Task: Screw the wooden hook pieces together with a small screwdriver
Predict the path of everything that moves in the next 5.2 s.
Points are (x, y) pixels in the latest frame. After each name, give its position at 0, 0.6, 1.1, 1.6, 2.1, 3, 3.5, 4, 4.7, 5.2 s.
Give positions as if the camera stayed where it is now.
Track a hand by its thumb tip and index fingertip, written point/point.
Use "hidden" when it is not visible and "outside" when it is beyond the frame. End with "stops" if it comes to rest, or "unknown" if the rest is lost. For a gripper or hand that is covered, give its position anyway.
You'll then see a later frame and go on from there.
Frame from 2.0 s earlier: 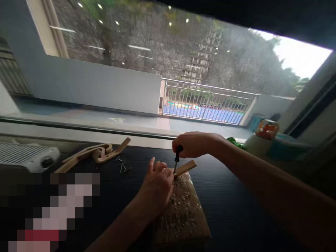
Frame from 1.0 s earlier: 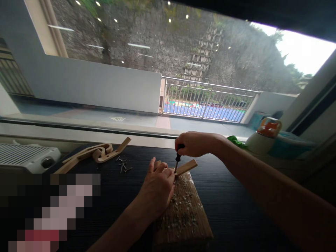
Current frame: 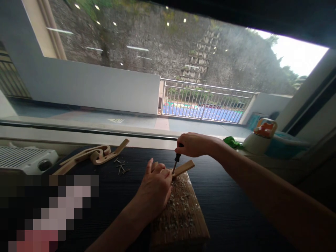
right hand: (177, 152)/(182, 154) (177, 152)/(179, 155) (178, 152)/(177, 155) (182, 156)/(174, 154) (178, 158)/(178, 160) (179, 154)/(178, 154) (181, 154)/(179, 155) (183, 154)/(177, 156) (183, 155)/(176, 154) (182, 152)/(182, 154)

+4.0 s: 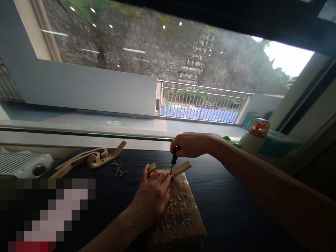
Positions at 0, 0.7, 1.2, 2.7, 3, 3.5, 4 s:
right hand: (180, 155)/(173, 156) (179, 155)/(173, 154) (178, 153)/(178, 154) (174, 154)/(177, 156) (176, 154)/(173, 154) (171, 151)/(176, 154) (175, 153)/(175, 157)

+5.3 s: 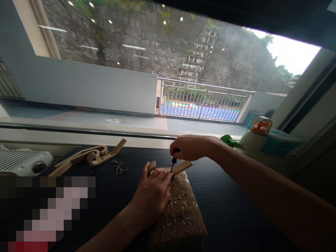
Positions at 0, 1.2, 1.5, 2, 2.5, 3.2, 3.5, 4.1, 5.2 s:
right hand: (179, 156)/(174, 159) (177, 154)/(179, 156) (179, 154)/(175, 155) (175, 153)/(178, 154) (179, 149)/(180, 153) (177, 150)/(177, 153) (176, 151)/(179, 153) (174, 150)/(175, 153) (174, 151)/(175, 150)

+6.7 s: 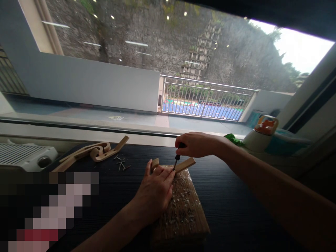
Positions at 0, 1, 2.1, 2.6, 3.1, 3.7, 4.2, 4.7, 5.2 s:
small black-handled screwdriver: (177, 156) (178, 163) (182, 190) (172, 196) (174, 192) (175, 190) (185, 181) (181, 184) (174, 192)
curved wooden hook: (178, 168) (176, 170) (164, 208) (163, 205) stops
left hand: (173, 185)/(180, 172) (171, 172)/(169, 175) (158, 213)/(159, 203) (157, 215)/(159, 200) unknown
right hand: (178, 152)/(179, 151) (180, 157)/(178, 158) (185, 195)/(186, 189) (180, 195)/(187, 200) (182, 188)/(181, 192) (182, 185)/(184, 188) (192, 179)/(191, 185) (189, 182)/(187, 188) (179, 188)/(179, 195)

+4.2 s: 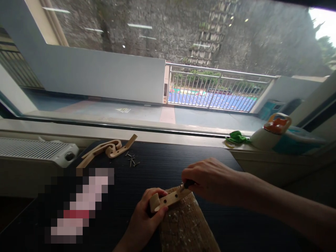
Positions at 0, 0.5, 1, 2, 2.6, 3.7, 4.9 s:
small black-handled screwdriver: (186, 184) (183, 186) (176, 193) (176, 194) (178, 195) (180, 190) (179, 196)
left hand: (165, 206)/(165, 196) (165, 205)/(166, 196) (165, 206)/(165, 196) (164, 206)/(165, 196) (164, 205)/(164, 195) (164, 205)/(164, 194) (176, 243)/(183, 221)
right hand: (193, 183)/(191, 188) (190, 186)/(188, 190) (181, 190)/(181, 196) (182, 190)/(182, 192) (189, 191)/(186, 195) (186, 189)/(186, 189) (183, 190)/(185, 194)

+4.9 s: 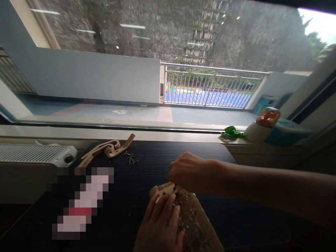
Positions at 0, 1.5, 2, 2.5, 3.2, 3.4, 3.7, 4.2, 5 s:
small black-handled screwdriver: (175, 186) (175, 186) (176, 183) (175, 184) (175, 184) (174, 187) (176, 181) (176, 179) (175, 184)
left hand: (175, 228)/(180, 209) (178, 221)/(175, 195) (178, 223)/(175, 194) (182, 222)/(175, 199) (182, 222)/(175, 194) (182, 222)/(174, 196) (179, 222)/(175, 193) stops
right hand: (179, 180)/(181, 184) (179, 180)/(180, 183) (180, 179)/(183, 180) (177, 187)/(182, 189) (179, 177)/(179, 179) (179, 184)/(182, 187) (177, 174)/(184, 175) (180, 175)/(183, 176) (174, 174)/(179, 174)

